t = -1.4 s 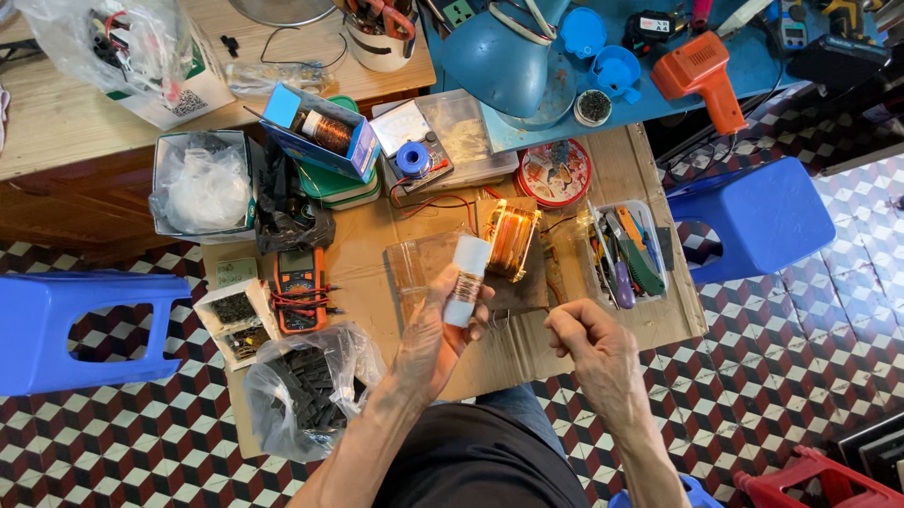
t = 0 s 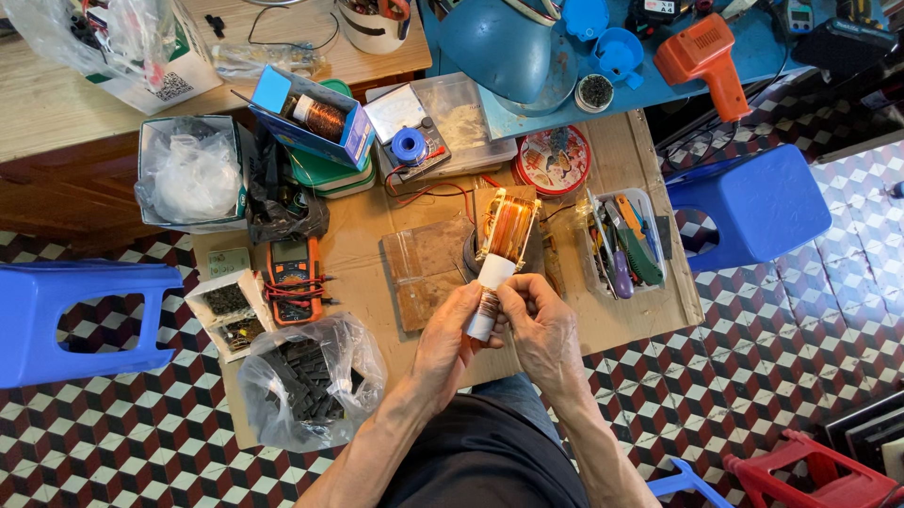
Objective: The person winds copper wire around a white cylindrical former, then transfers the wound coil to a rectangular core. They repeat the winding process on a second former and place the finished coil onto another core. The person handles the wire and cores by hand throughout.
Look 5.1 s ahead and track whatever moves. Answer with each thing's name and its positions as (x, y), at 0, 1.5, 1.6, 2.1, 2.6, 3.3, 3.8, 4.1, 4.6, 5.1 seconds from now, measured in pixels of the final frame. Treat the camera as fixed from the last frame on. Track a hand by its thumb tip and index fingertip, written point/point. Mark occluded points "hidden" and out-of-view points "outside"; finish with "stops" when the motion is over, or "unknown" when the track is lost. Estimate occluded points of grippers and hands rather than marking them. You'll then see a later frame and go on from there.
white cylindrical former with copper wire: (489, 298) (454, 340) (453, 342) (426, 354) (419, 361) (496, 346) (452, 357) (419, 379) (463, 406) (476, 396)
long narrow white strip: (599, 226) (599, 226) (599, 226) (599, 226) (599, 226) (619, 252) (552, 321) stops
left hand: (469, 288)/(495, 296) (443, 330)/(460, 324) (444, 334)/(460, 326) (421, 347)/(434, 336) (418, 353)/(423, 335) (493, 347)/(498, 331) (446, 358)/(452, 339) (413, 381)/(417, 361) (460, 407)/(457, 387) (474, 397)/(470, 376)
right hand: (504, 290)/(500, 295) (467, 336)/(471, 305) (473, 340)/(470, 313) (563, 303)/(563, 296) (538, 257)/(532, 259) (699, 316)/(679, 304) (647, 321)/(631, 326) (531, 329)/(556, 312) (541, 320)/(542, 319) (586, 252)/(592, 246)

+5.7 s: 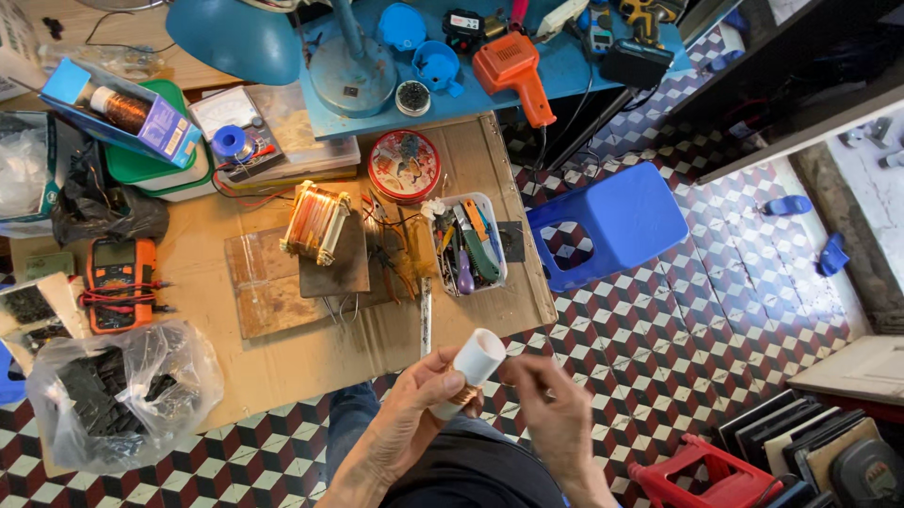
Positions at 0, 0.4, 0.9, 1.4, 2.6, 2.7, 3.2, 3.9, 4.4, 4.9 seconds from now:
white cylindrical former with copper wire: (466, 374) (450, 452) (412, 494) outside outside outside outside outside outside outside
left hand: (454, 376)/(475, 362) (453, 476)/(462, 442) outside/(428, 475) outside outside outside outside/(299, 500) outside/(318, 503) outside/(313, 484) outside/(315, 486)
right hand: (513, 369)/(509, 357) (474, 386)/(439, 395) (488, 348)/(473, 345) (396, 459)/(377, 445) outside outside outside outside outside outside

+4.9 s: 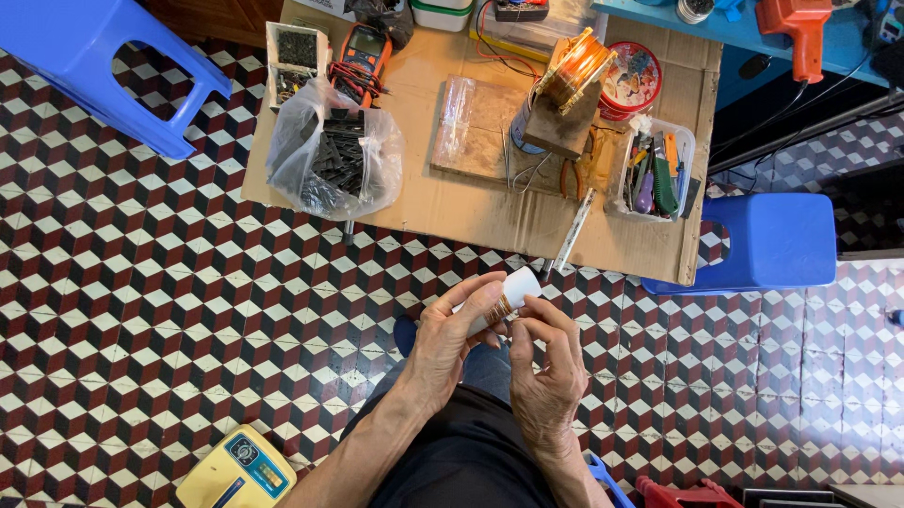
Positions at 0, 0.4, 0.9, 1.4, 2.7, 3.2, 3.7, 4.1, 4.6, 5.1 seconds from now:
white cylindrical former with copper wire: (501, 299) (492, 297) (492, 324) (472, 273) (482, 283) (492, 307) (493, 308) (488, 316) (505, 231) (534, 239)
left hand: (490, 291)/(506, 282) (485, 291)/(487, 278) (489, 313)/(495, 318) (453, 259)/(458, 260) (468, 255)/(468, 265) (482, 266)/(480, 284) (492, 272)/(481, 279) (498, 277)/(482, 286) (490, 192)/(489, 222) (548, 186)/(531, 215)
right hand: (517, 327)/(522, 324) (509, 327)/(512, 322) (518, 275)/(511, 279) (494, 328)/(490, 334) (497, 311)/(488, 324) (513, 287)/(503, 284) (528, 283)/(522, 280) (537, 291)/(533, 287) (522, 304)/(517, 313) (584, 227)/(580, 237)

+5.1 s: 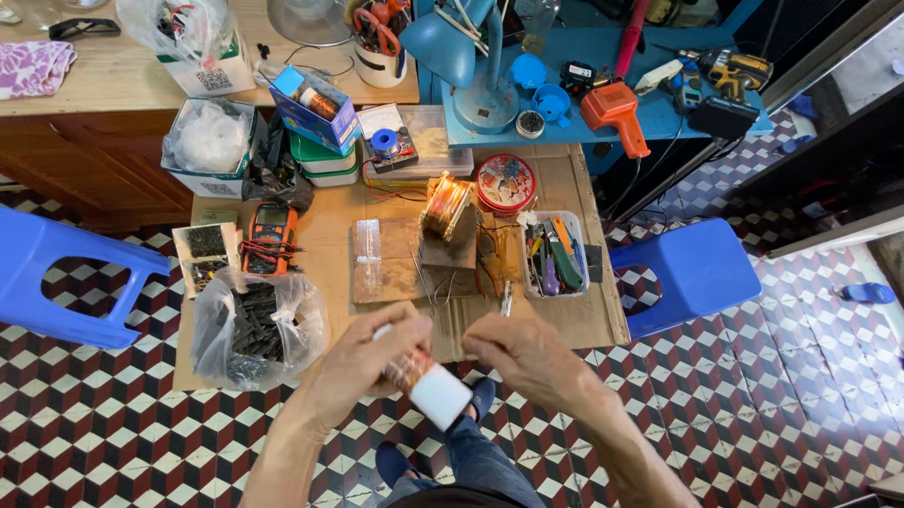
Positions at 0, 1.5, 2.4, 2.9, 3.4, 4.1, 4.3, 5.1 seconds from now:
white cylindrical former with copper wire: (420, 377) (436, 218) (466, 255) (454, 248) (461, 241) (467, 245) (466, 253) (467, 268)
left hand: (416, 327)/(414, 352) (439, 218)/(438, 209) (459, 254)/(464, 245) (461, 254)/(456, 240) (475, 250)/(457, 227) (479, 256)/(462, 234) (478, 264)/(463, 243) (477, 274)/(466, 264)
right hand: (465, 349)/(468, 355) (470, 261)/(465, 260) (484, 252)/(476, 256) (480, 244)/(485, 238) (513, 229)/(502, 235) (527, 231)/(524, 235) (526, 244)/(535, 235) (522, 269)/(521, 261)

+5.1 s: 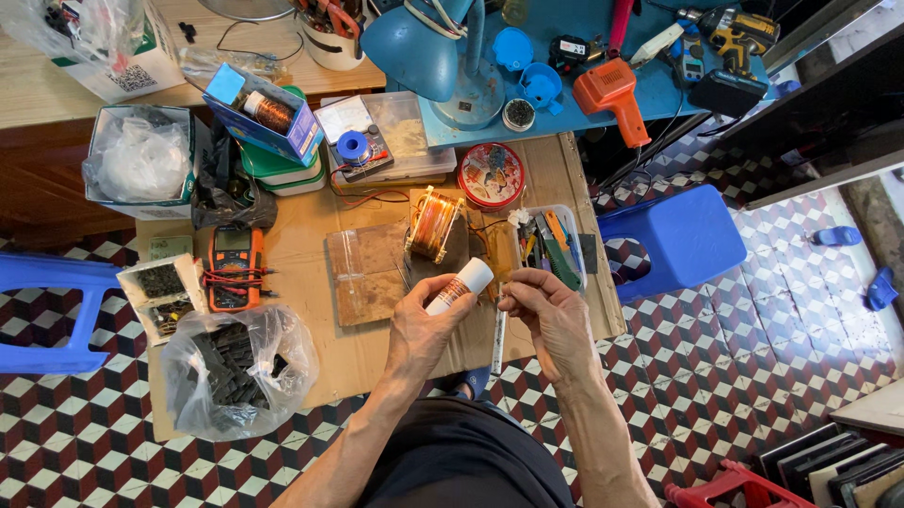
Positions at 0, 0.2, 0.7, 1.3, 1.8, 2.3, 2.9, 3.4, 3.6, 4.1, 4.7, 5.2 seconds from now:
white cylindrical former with copper wire: (458, 289) (455, 292) (472, 299) (499, 350) (432, 383) (426, 483) outside outside outside (346, 500) outside outside
left hand: (471, 298)/(456, 281) (469, 301)/(454, 284) (484, 310)/(462, 281) (511, 365)/(502, 330) (443, 402)/(439, 367) (438, 496)/(429, 460) outside outside outside outside/(342, 473) outside/(57, 505) outside
right hand: (518, 286)/(515, 275) (517, 288)/(513, 278) (511, 292)/(516, 288) (565, 383)/(557, 389) (556, 439)/(550, 446) (576, 486)/(572, 498) outside outside outside (803, 488)/(794, 485) outside (642, 500)/outside

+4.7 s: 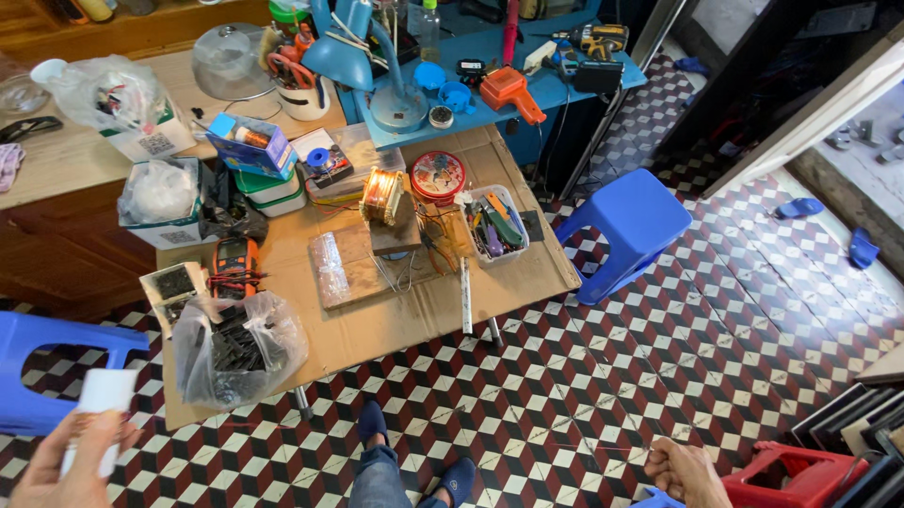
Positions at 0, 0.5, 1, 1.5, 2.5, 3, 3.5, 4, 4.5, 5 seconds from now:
white cylindrical former with copper wire: (97, 422) (115, 436) (139, 454) (402, 449) (476, 461) outside outside outside (481, 455) (458, 447)
left hand: (116, 416)/(90, 408) outside (151, 466)/(140, 424) (426, 473)/(402, 418) (484, 480)/(459, 445) outside/(511, 484) outside outside/(477, 501) (456, 464)/(460, 433) (480, 442)/(456, 430)
right hand: (651, 436)/(648, 451) (615, 419)/(616, 442) (678, 434)/(682, 460) (454, 487)/(431, 444) (485, 418)/(488, 433) (509, 430)/(508, 440) (522, 456)/(525, 462) (533, 464)/(531, 456) (517, 451)/(503, 446) (509, 460)/(507, 455)

